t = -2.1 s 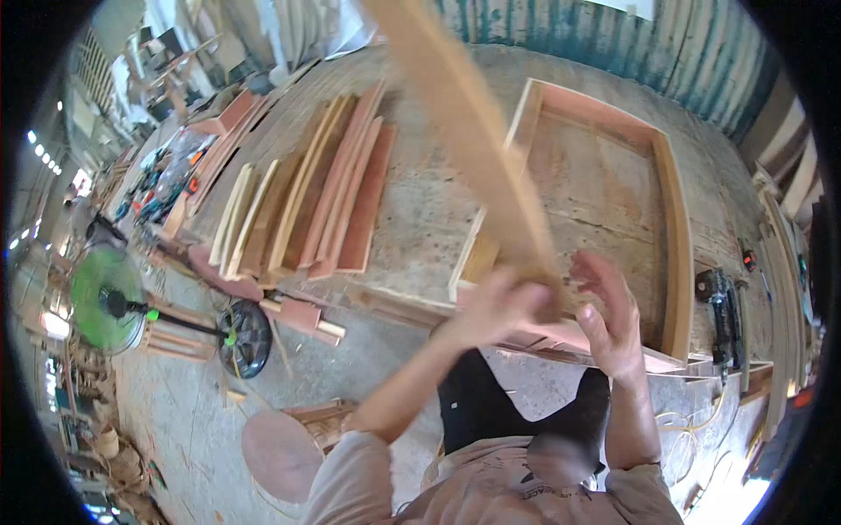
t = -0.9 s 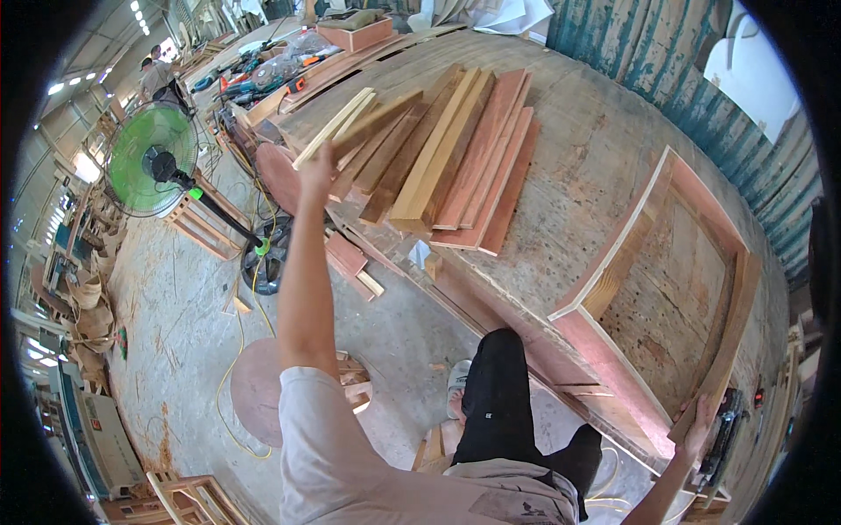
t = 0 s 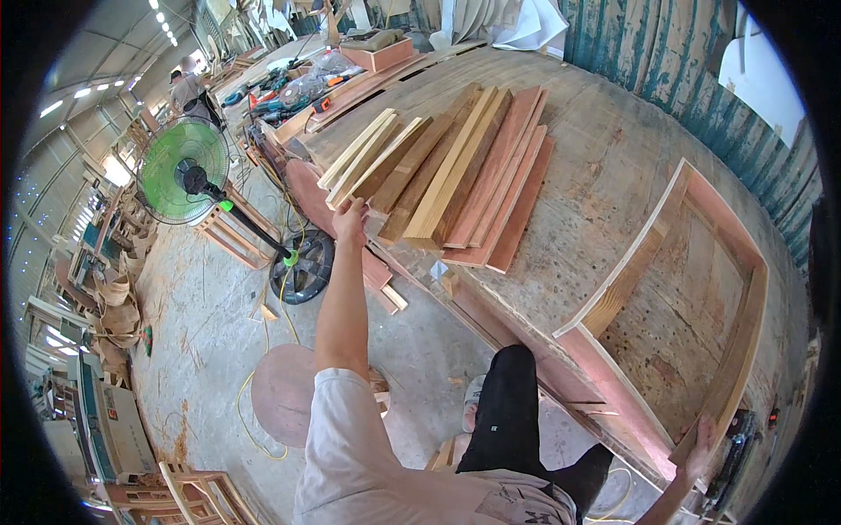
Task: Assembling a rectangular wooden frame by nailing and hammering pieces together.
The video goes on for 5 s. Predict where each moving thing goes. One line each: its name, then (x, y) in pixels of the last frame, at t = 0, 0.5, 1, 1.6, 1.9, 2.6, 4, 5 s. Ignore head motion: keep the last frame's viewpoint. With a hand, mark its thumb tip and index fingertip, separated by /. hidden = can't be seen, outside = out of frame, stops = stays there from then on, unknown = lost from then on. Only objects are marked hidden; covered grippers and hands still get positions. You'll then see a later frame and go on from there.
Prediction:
wooden cross batten: (733, 367) (733, 366) (732, 363) (733, 369) (731, 368) (661, 399) (649, 407) (649, 409)
short brown wooden batten: hidden hidden (384, 164) (468, 193) (464, 193) (481, 195) stops
left hand: (360, 198)/(356, 196) (365, 206)/(369, 213) (349, 196)/(354, 200) (425, 237)/(426, 245) (428, 242)/(419, 245) (670, 427)/(664, 393) (651, 409)/(627, 392) (649, 409)/(627, 390)
right hand: (706, 417)/(702, 417) (705, 416)/(701, 417) (706, 413)/(702, 412) (706, 415)/(702, 416) (703, 412)/(698, 413) (688, 451)/(701, 449) (665, 434)/(670, 443) (664, 430)/(668, 445)

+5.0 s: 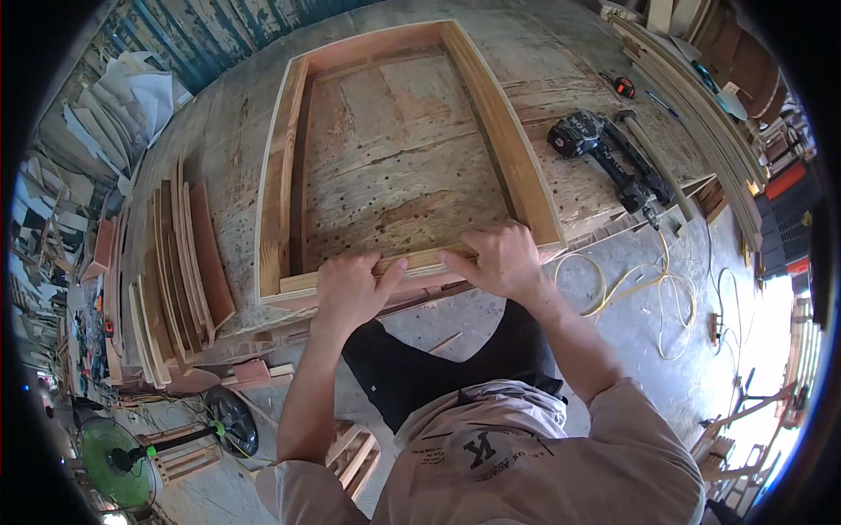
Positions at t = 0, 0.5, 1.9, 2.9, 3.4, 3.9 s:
rectangular wooden frame: (394, 164) (393, 155) (400, 170) (390, 166) (377, 160) (381, 161)
wooden cross batten: (407, 264) (407, 263) (399, 267) (376, 291) (340, 286) (344, 285)
left hand: (405, 265)/(373, 275) (407, 264)/(374, 275) (451, 255)/(421, 265) (381, 314)/(351, 292) (340, 328)/(325, 294) (340, 331)/(328, 297)
right hand: (449, 257)/(482, 256) (448, 256)/(478, 252) (470, 242)/(471, 228) (590, 169)/(602, 151) stops

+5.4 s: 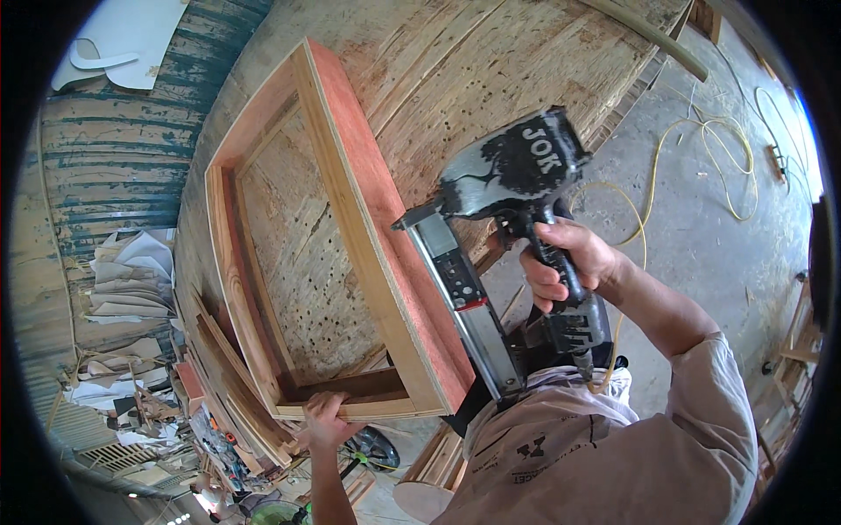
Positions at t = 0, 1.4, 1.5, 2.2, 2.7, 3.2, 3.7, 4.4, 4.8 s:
rectangular wooden frame: (322, 249) (279, 267) (279, 266) (269, 230) (332, 147) (358, 127) stops
black pneumatic nail gun: (513, 243) (581, 244) (606, 240) (589, 284) (484, 407) (324, 412) (340, 392) (247, 305) (236, 312)
wooden cross batten: (348, 388) (353, 370) (360, 350) (430, 150) stops
left hand: (373, 415)/(348, 398) (387, 381)/(354, 376) (395, 361)/(361, 360) (327, 305)/(297, 292) (407, 302)/(385, 274) (347, 386)/(342, 357) (340, 380)/(346, 366) (253, 274)/(257, 260) (242, 279)/(250, 269)
right hand: (539, 220)/(499, 249) (611, 220)/(572, 220) (638, 213)/(597, 206) (613, 288)/(589, 240) (528, 394)/(486, 337) (347, 399)/(332, 367) (416, 380)/(423, 358) (280, 276)/(300, 272) (284, 285)/(305, 284)

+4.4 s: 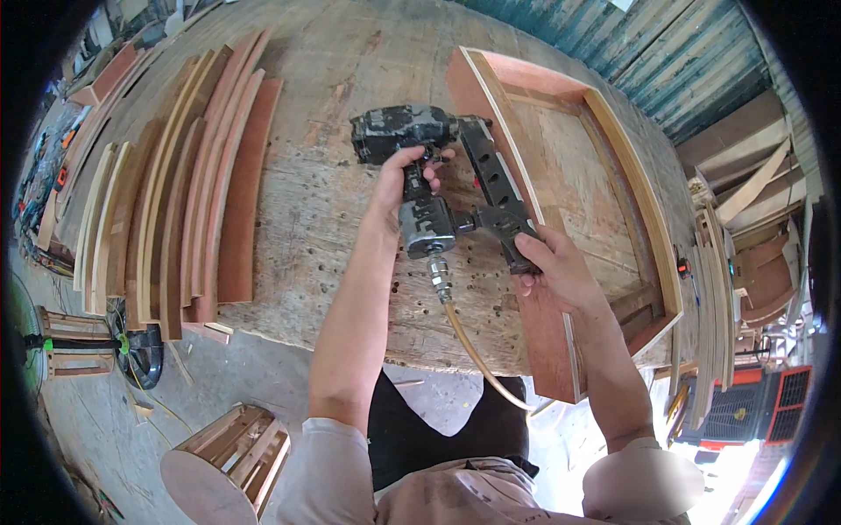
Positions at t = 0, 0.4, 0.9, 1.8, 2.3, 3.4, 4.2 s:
rectangular wooden frame: (572, 210) (572, 210) (572, 210) (572, 210) (572, 210) (572, 210) (598, 241)
black pneumatic nail gun: (440, 177) (447, 174) (465, 256) (494, 371) (500, 413) (494, 420) (640, 460)
left hand: (422, 148)/(448, 154) (429, 140)/(449, 151) (440, 217)/(460, 214) (465, 341)/(481, 325) (470, 383)/(485, 364) (470, 402)/(480, 370) (605, 370)/(609, 355)
right hand: (519, 235)/(515, 250) (522, 249)/(512, 266) (535, 346)/(527, 356) (554, 451)/(543, 434) (551, 486)/(545, 461) (549, 483)/(544, 461) (624, 469)/(625, 463)

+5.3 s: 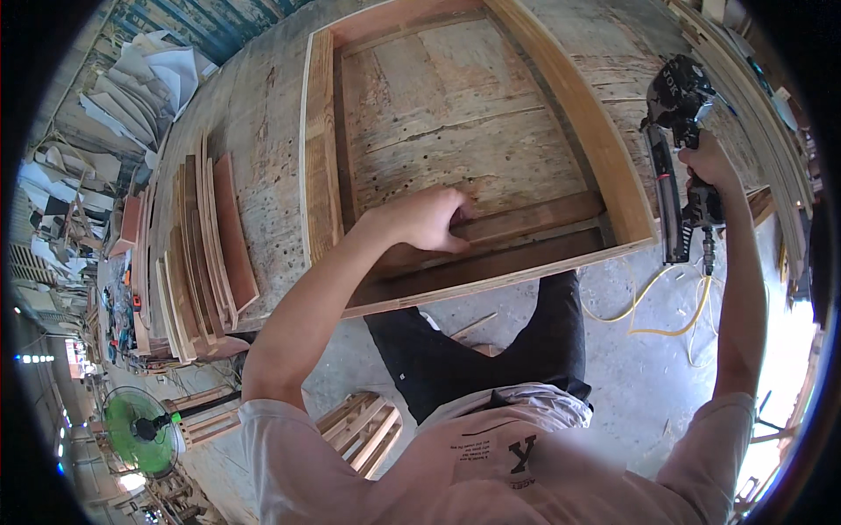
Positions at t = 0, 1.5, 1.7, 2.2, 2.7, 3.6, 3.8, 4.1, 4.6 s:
rectangular wooden frame: (460, 144) (490, 162) (478, 168) (468, 150) (490, 159) (463, 152) (447, 144) (442, 143) (445, 150)
black pneumatic nail gun: (683, 151) (680, 155) (674, 151) (695, 156) (691, 156) (684, 156) (690, 159) (691, 160) (699, 181)
wooden cross batten: (486, 231) (504, 251) (488, 254) (496, 256) (500, 253) (453, 247) (427, 245) (428, 248) (435, 258)
left hand: (461, 255)/(460, 219) (515, 257)/(484, 258) (520, 259)/(487, 270) (552, 254)/(511, 260) (534, 258)/(492, 264) (484, 269)/(444, 253) (451, 268)/(413, 251) (463, 253)/(423, 257) (469, 261)/(433, 259)
right hand: (684, 153)/(691, 149) (678, 147)/(684, 142) (668, 141)/(675, 139) (698, 146)/(702, 146) (684, 147)/(695, 153) (682, 149)/(693, 150) (690, 149)/(699, 151) (691, 152)/(699, 156) (706, 147)/(711, 175)

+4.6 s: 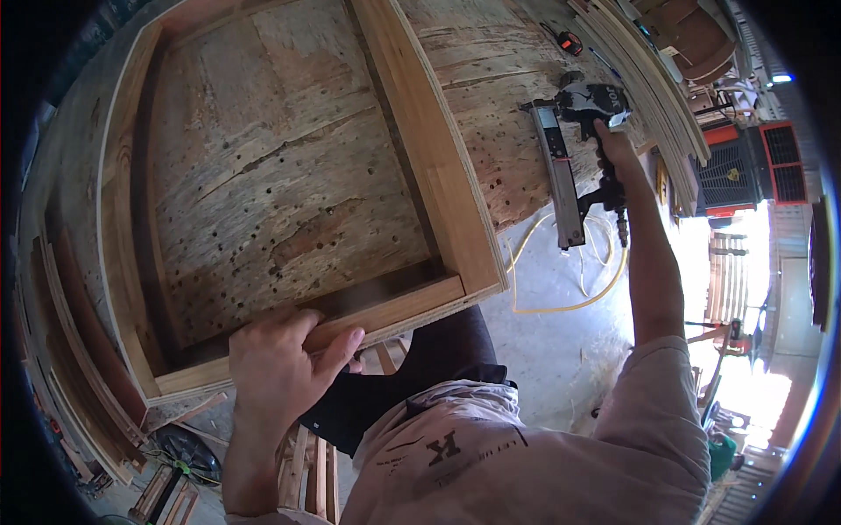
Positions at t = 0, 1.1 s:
rectangular wooden frame: (289, 190) (270, 219)
black pneumatic nail gun: (585, 151) (377, 170)
wooden cross batten: (315, 336) (323, 353)
left hand: (358, 334)/(313, 338) (365, 353)/(315, 345)
right hand: (594, 118)/(597, 144) (405, 141)/(434, 111)

